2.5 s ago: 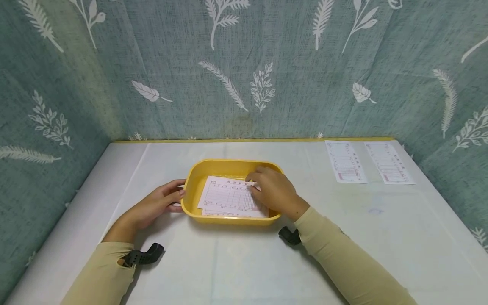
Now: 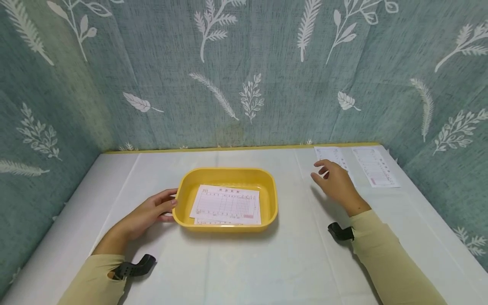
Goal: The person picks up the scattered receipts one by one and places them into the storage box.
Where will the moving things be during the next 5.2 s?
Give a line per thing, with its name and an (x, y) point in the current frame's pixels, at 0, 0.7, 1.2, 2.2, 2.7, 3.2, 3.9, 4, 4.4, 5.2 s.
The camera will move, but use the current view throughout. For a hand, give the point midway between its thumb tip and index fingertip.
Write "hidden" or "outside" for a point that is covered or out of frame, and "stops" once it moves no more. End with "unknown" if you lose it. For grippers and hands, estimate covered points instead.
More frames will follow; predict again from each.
white paper receipt with red print: (334, 163) (334, 163) (334, 163) (334, 165) (334, 165) (334, 165) (333, 165) (334, 165) (334, 165) (322, 163)
right hand: (306, 170) (325, 170) (334, 172) (340, 173) (338, 175) (338, 176) (338, 176) (338, 176) (337, 176) (332, 178)

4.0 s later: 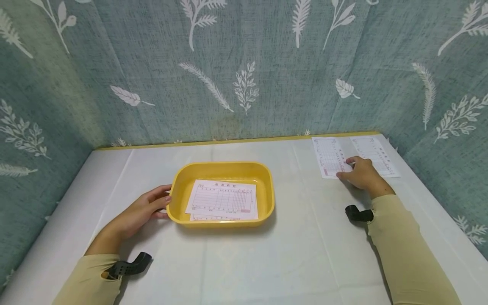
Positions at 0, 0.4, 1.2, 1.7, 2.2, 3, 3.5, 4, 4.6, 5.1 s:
white paper receipt with red print: (332, 158) (331, 157) (319, 156) (316, 156) (313, 156) (309, 151) (304, 144) (299, 137) (288, 138) (278, 143)
right hand: (336, 168) (336, 168) (330, 170) (328, 171) (326, 167) (326, 158) (321, 152) (314, 152) (307, 152) (300, 154)

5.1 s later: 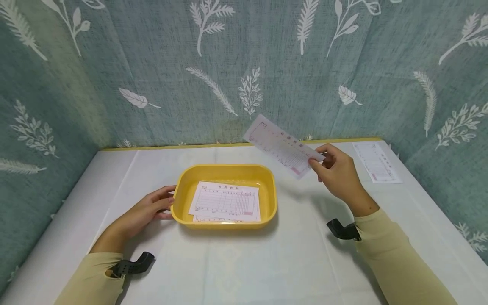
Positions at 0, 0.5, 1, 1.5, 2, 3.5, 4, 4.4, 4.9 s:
white paper receipt with red print: (282, 147) (272, 156) (260, 167) (254, 176) (247, 181) (235, 189) (236, 194) (233, 198) (231, 199)
right hand: (303, 157) (295, 165) (285, 174) (278, 180) (271, 184) (254, 186) (251, 186) (250, 187) (248, 190)

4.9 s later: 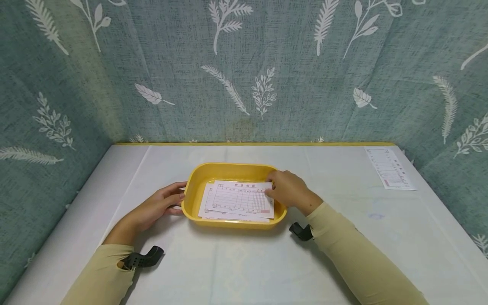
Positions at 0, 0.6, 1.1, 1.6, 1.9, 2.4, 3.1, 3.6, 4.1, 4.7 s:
right hand: (259, 190) (259, 189) (257, 189) (258, 184) (265, 181) (276, 182) (305, 171) (319, 168) (324, 168) (327, 172)

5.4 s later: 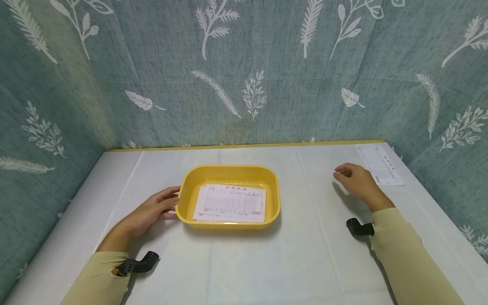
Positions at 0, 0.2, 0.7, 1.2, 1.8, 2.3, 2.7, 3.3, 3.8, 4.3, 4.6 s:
white paper receipt with red print: (380, 164) (380, 164) (380, 164) (380, 164) (380, 164) (381, 165) (382, 166) (378, 161) (370, 156) (358, 153) (353, 152)
right hand: (326, 171) (329, 171) (340, 167) (367, 169) (381, 176) (387, 179) (387, 179) (391, 178) (387, 173) (375, 168) (370, 165)

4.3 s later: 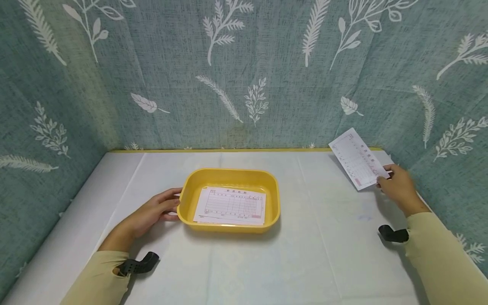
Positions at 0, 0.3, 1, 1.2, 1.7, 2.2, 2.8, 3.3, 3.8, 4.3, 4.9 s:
white paper receipt with red print: (358, 159) (353, 158) (336, 158) (330, 157) (321, 158) (309, 158) (296, 155) (281, 154) (267, 158) (259, 167) (249, 179)
right hand: (373, 174) (368, 171) (354, 168) (349, 167) (340, 166) (330, 167) (317, 165) (303, 165) (290, 168) (283, 174) (273, 184)

